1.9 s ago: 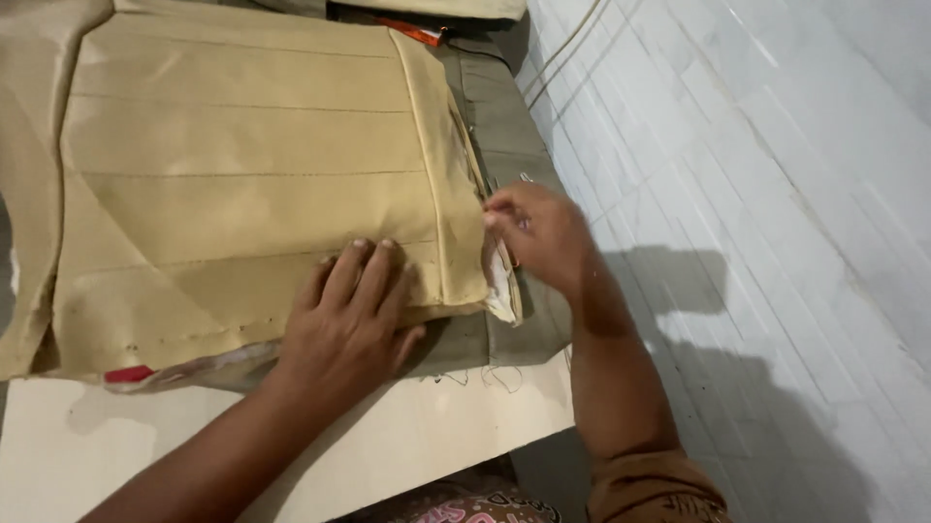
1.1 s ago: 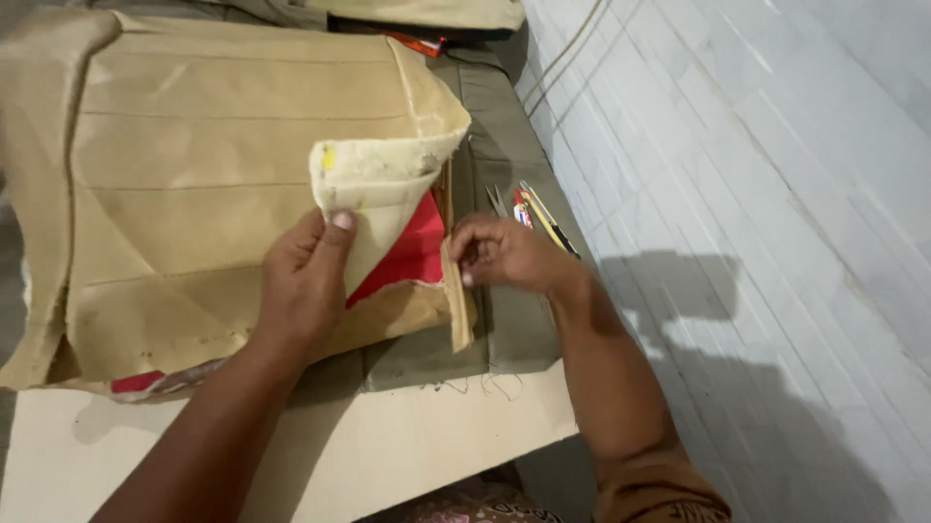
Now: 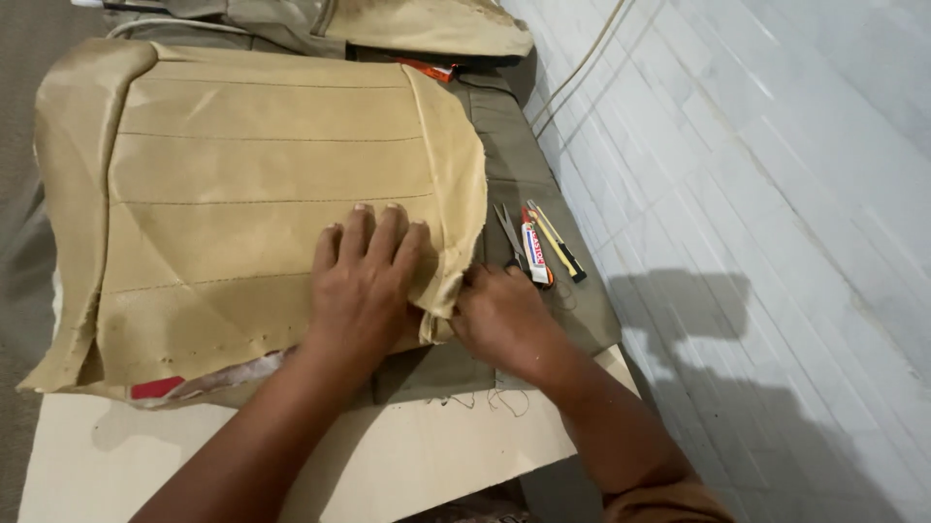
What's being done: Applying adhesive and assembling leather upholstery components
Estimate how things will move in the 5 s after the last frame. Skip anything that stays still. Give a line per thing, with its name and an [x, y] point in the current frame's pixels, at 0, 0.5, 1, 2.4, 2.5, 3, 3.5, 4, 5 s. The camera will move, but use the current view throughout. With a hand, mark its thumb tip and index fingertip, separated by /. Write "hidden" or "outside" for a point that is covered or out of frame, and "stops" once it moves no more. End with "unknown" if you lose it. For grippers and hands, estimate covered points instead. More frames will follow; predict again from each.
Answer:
tan leather seat cover: [262, 215] [264, 214] [264, 214] [278, 214] stops
left hand: [414, 280]/[419, 221] [402, 254]/[411, 223] [428, 304]/[417, 228] [296, 325]/[287, 327] [284, 324]/[279, 323] [299, 398]/[282, 335] [251, 362]/[241, 364] [255, 336]/[242, 350] [313, 359]/[319, 336]
right hand: [448, 312]/[458, 303] [435, 365]/[459, 312] [438, 351]/[460, 308] [409, 326]/[414, 307] [413, 318]/[418, 305] [350, 349]/[363, 329] [355, 341]/[362, 325] [371, 324]/[374, 308] [361, 330]/[352, 324]

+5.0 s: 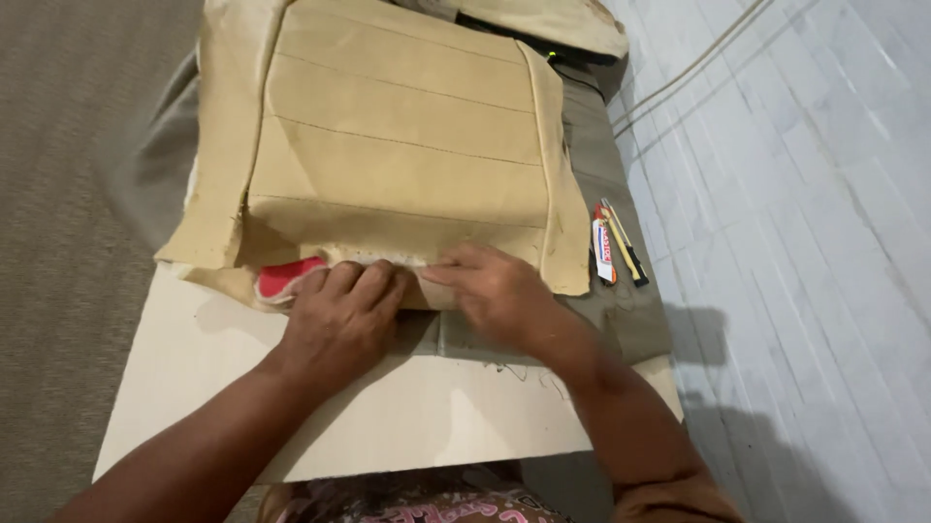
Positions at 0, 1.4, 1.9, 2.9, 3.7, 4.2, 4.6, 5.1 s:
tan leather seat cover: [390, 157] [386, 153] [385, 156] [382, 160] [391, 125] [381, 124] stops
left hand: [390, 302]/[399, 281] [380, 343]/[369, 287] [336, 303]/[358, 273] [268, 233]/[217, 189] [360, 210]/[300, 145] [508, 275]/[513, 227] [512, 283]/[512, 235] [558, 283]/[547, 254]
right hand: [440, 284]/[431, 277] [477, 286]/[440, 265] [500, 284]/[483, 281] [557, 244]/[555, 230] [568, 203]/[564, 196] [542, 244]/[548, 211] [583, 254]/[585, 234] [616, 227]/[616, 224]

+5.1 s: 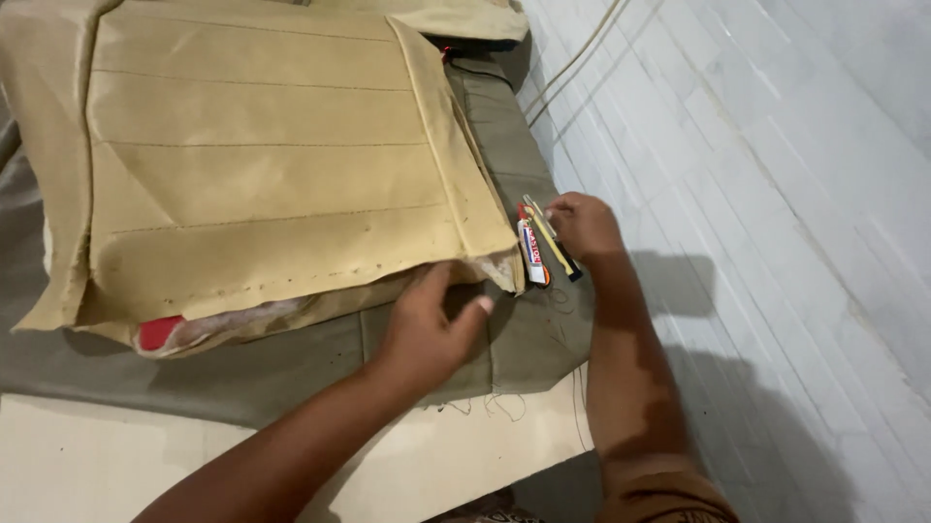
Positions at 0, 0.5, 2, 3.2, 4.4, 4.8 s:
needle with brown thread: hidden hidden [538, 270] [521, 278] [510, 249] [502, 252]
left hand: [488, 305]/[472, 274] [474, 304]/[480, 291] [471, 294]/[481, 281] [502, 345]/[492, 279] [471, 275]/[479, 287] [468, 275]/[476, 284]
right hand: [547, 221]/[546, 217] [559, 261]/[559, 262] [536, 245]/[556, 247] [521, 278]/[521, 260] [535, 254]/[518, 248] [528, 253]/[511, 258]

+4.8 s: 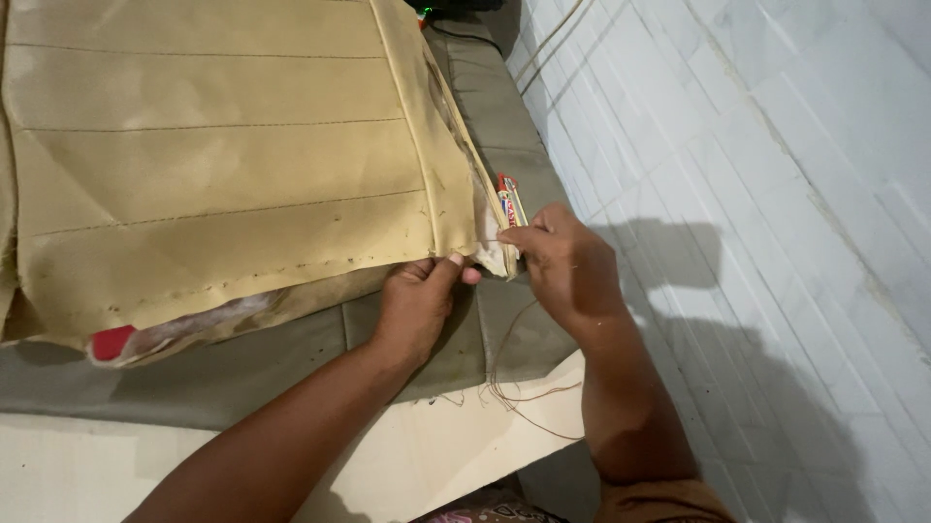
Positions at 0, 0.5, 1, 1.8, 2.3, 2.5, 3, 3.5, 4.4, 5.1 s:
needle with brown thread: [493, 240] [496, 236] [465, 251] [465, 244] [456, 251] [461, 249] [458, 252] [421, 264] [430, 269] [434, 313]
left hand: [458, 265]/[467, 274] [462, 261]/[474, 277] [463, 260]/[472, 278] [434, 255]/[456, 275] [430, 255]/[456, 278] [431, 254]/[453, 278] [437, 255]/[452, 283] [431, 263]/[438, 291] [426, 259]/[446, 293] [426, 261]/[451, 292]
right hand: [522, 240]/[503, 246] [532, 235]/[510, 242] [496, 248]/[478, 253] [480, 240]/[470, 244] [468, 243]/[458, 244] [476, 243]/[470, 242] [468, 246]/[466, 232] [399, 290]/[402, 293] [426, 268]/[440, 266] [438, 364]/[440, 357]

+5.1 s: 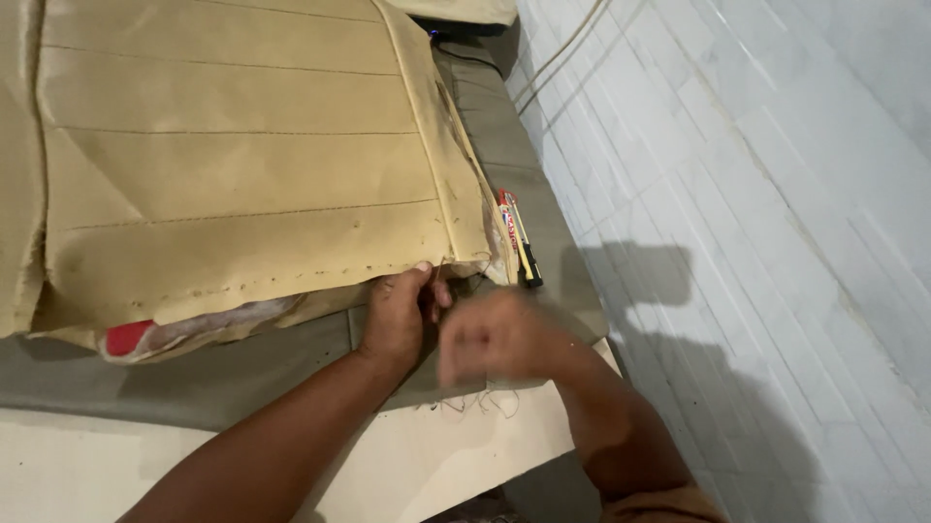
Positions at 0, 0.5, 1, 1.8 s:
needle with brown thread: [441, 312] [430, 299] [442, 379] [460, 254]
left hand: [429, 266]/[453, 297] [409, 261]/[438, 285] [426, 268]/[451, 295] [433, 261]/[444, 281]
right hand: [445, 361]/[446, 356] [416, 329]/[424, 336] [451, 412]/[445, 384] [510, 254]/[475, 246]

